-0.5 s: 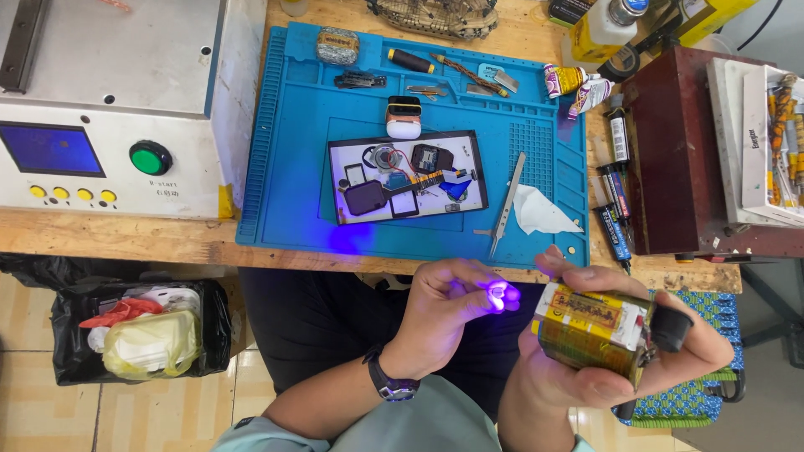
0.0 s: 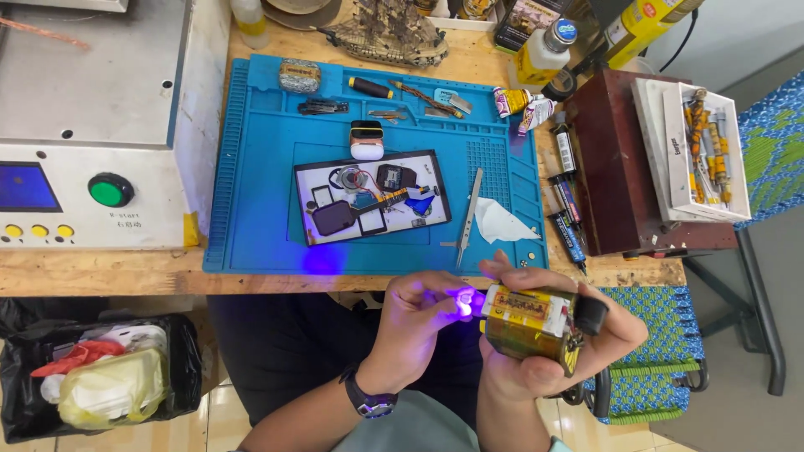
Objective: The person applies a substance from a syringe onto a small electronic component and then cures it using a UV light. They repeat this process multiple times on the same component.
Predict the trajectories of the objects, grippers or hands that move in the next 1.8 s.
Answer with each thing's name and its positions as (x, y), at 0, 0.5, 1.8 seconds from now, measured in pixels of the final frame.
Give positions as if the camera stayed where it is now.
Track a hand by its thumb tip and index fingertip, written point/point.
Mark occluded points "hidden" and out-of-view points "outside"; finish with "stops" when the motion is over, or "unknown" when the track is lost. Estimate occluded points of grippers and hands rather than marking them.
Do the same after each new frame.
yellow-taped UV lamp with black knob: (536, 324) (543, 325) (621, 324)
small round electronic component: (465, 300) (472, 307) (510, 296)
left hand: (471, 302)/(466, 290) (472, 312)/(469, 301) (514, 305)/(510, 293)
right hand: (546, 368)/(584, 295) (568, 372)/(589, 297) (639, 359)/(676, 297)

